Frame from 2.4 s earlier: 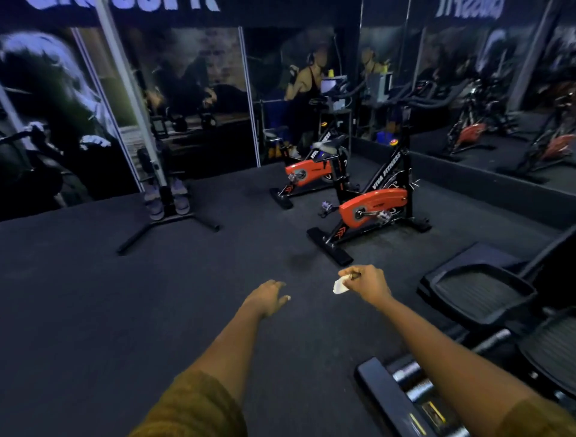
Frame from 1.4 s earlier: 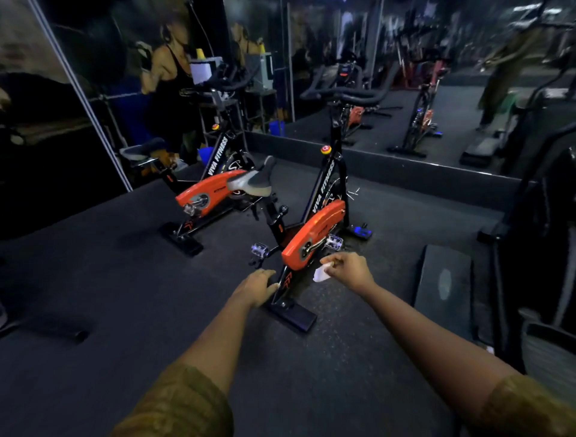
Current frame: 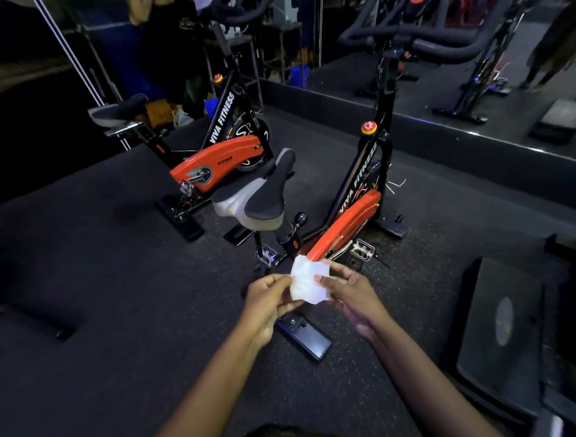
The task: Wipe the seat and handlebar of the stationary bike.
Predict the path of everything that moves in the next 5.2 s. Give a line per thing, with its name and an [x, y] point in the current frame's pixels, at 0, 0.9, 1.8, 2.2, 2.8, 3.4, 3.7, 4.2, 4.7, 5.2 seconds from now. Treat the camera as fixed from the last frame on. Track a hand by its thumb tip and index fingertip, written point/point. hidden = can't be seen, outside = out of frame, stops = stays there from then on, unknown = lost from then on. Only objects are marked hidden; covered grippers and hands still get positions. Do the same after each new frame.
white cleaning wipe: [309, 280] [305, 284] [276, 220] [244, 177] [237, 176] [247, 167] [239, 194] [243, 192] [250, 172] [272, 151]
left hand: [293, 280]/[297, 281] [288, 283]/[299, 279] [223, 229]/[226, 225] [214, 184]/[222, 196] [217, 191]/[221, 190] [223, 184]/[221, 183] [241, 170]/[242, 172] [241, 172]/[244, 180] [252, 183]/[251, 173] [252, 182]/[250, 166]
right hand: [315, 281]/[317, 264] [316, 285]/[310, 278] [271, 219]/[272, 202] [246, 179]/[240, 166] [241, 183]/[241, 184] [255, 176]/[248, 172] [244, 199]/[239, 200] [250, 195]/[244, 192] [256, 179]/[252, 174] [278, 162]/[270, 158]

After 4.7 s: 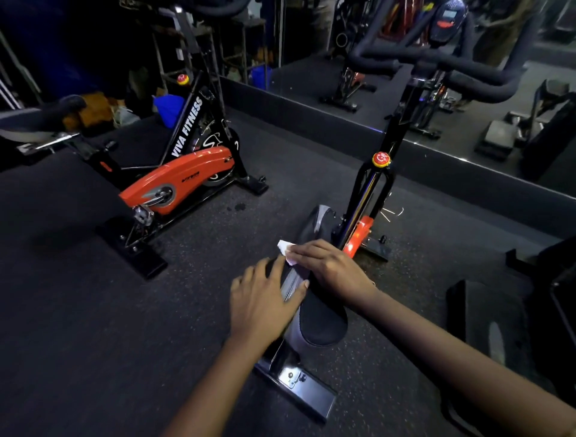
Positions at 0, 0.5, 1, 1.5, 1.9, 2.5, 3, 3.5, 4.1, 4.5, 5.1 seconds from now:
white cleaning wipe: [287, 250] [309, 215] [294, 234] [312, 208] [316, 243] [313, 247] [322, 247] [333, 228] [338, 294] [319, 259] [316, 270]
right hand: [300, 265]/[287, 252] [322, 232]/[306, 222] [314, 242]/[296, 235] [333, 220]/[316, 208] [334, 255]/[320, 239] [330, 243]/[317, 238] [332, 256]/[324, 248] [342, 236]/[335, 221] [356, 294]/[341, 277] [328, 272]/[319, 265] [334, 293]/[317, 276]

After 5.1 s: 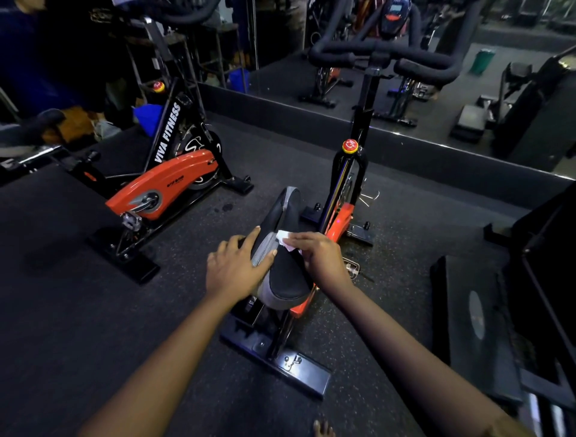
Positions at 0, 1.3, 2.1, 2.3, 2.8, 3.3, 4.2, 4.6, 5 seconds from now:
white cleaning wipe: [284, 240] [307, 202] [307, 200] [297, 212] [306, 258] [303, 260] [279, 305] [258, 295] [271, 297]
left hand: [271, 248]/[254, 220] [293, 237]/[278, 213] [298, 238]/[278, 212] [298, 237]/[278, 211] [291, 239]/[279, 212] [277, 256]/[278, 226] [274, 260]/[278, 233] [272, 261]/[275, 232] [268, 263]/[273, 233]
right hand: [301, 258]/[285, 245] [314, 208]/[308, 193] [311, 208]/[308, 192] [303, 223]/[300, 207] [315, 278]/[308, 257] [316, 280]/[305, 259] [266, 320]/[280, 301] [240, 314]/[254, 295] [253, 310]/[267, 296]

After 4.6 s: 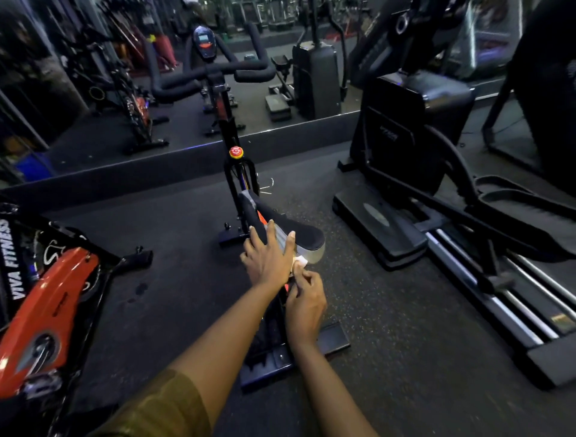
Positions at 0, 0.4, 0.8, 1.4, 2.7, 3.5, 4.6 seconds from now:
white cleaning wipe: [300, 262] [310, 254] [298, 260] [278, 213] [286, 232] [293, 255] [254, 236]
left hand: [290, 234]/[269, 221] [288, 237]/[268, 222] [288, 236]/[269, 221] [261, 219]/[270, 201] [242, 239]/[280, 209] [231, 233]/[280, 210] [227, 228]/[274, 217]
right hand: [297, 287]/[298, 263] [305, 274]/[308, 255] [294, 280]/[294, 263] [287, 227]/[280, 212] [275, 248]/[286, 237] [284, 276]/[290, 259] [242, 252]/[251, 240]

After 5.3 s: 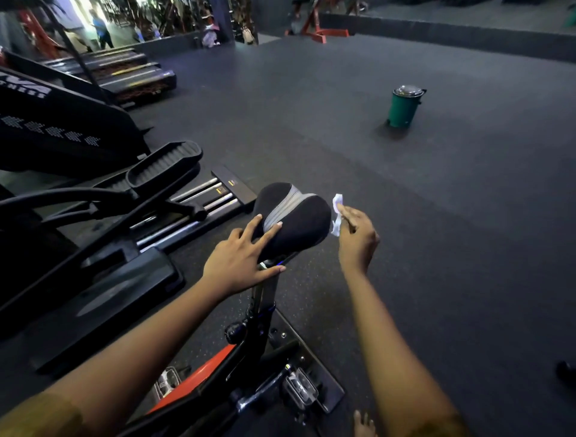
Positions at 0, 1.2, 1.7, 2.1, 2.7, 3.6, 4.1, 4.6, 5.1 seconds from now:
white cleaning wipe: [337, 214] [299, 240] [259, 260] [269, 252] [250, 248] [276, 211] [256, 223] [285, 212] [271, 224]
left hand: [286, 267]/[279, 218] [283, 258]/[278, 218] [235, 254]/[233, 238] [225, 255]/[231, 239] [216, 249]/[235, 238] [261, 255]/[245, 230] [262, 259]/[247, 233] [260, 249]/[244, 222] [263, 251]/[243, 225]
right hand: [346, 225]/[341, 206] [297, 252]/[298, 235] [256, 273]/[257, 253] [268, 266]/[267, 248] [254, 266]/[247, 249] [292, 224]/[280, 218] [273, 236]/[262, 232] [295, 224]/[285, 218] [287, 231]/[273, 223]

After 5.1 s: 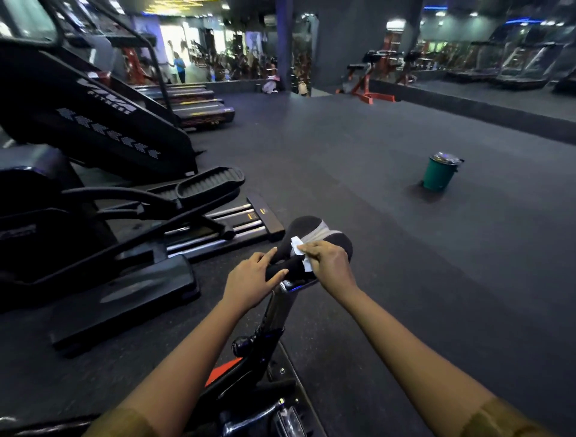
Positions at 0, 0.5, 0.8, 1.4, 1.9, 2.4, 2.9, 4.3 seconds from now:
white cleaning wipe: [299, 249] [290, 252] [222, 295] hidden hidden hidden hidden hidden
left hand: [288, 269]/[275, 245] [278, 280]/[250, 263] [179, 381]/[141, 367] unknown
right hand: [312, 258]/[301, 248] [303, 257]/[291, 249] [231, 295]/[214, 292] unknown

